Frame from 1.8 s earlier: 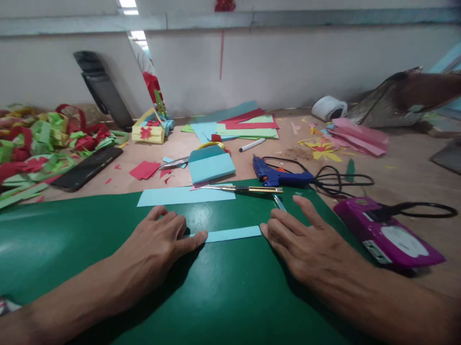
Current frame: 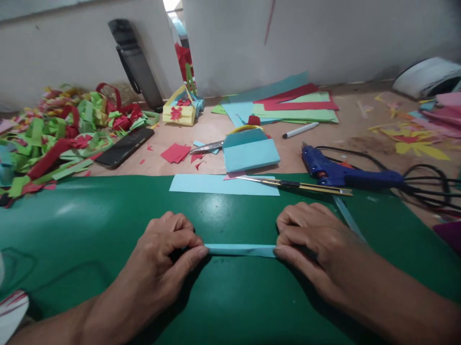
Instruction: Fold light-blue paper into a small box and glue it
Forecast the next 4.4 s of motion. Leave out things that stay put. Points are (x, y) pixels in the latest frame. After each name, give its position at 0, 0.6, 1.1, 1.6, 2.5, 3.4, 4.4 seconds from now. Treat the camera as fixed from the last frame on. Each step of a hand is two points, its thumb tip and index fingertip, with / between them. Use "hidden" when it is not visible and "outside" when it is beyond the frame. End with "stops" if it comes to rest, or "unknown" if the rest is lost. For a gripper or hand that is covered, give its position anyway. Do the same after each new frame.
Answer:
narrow folded light-blue paper strip: (241, 250) (241, 249) (242, 249) (241, 250) (252, 251) (271, 252) (274, 230)
left hand: (205, 244)/(201, 263) (203, 242)/(197, 258) (205, 242)/(200, 259) (206, 243)/(201, 260) (208, 259)/(247, 245) (249, 261)/(250, 258) (245, 226)/(253, 241)
right hand: (276, 240)/(288, 261) (278, 235)/(291, 257) (278, 235)/(291, 253) (279, 238)/(291, 254) (277, 240)/(286, 249) (285, 249)/(299, 257) (309, 239)/(287, 242)

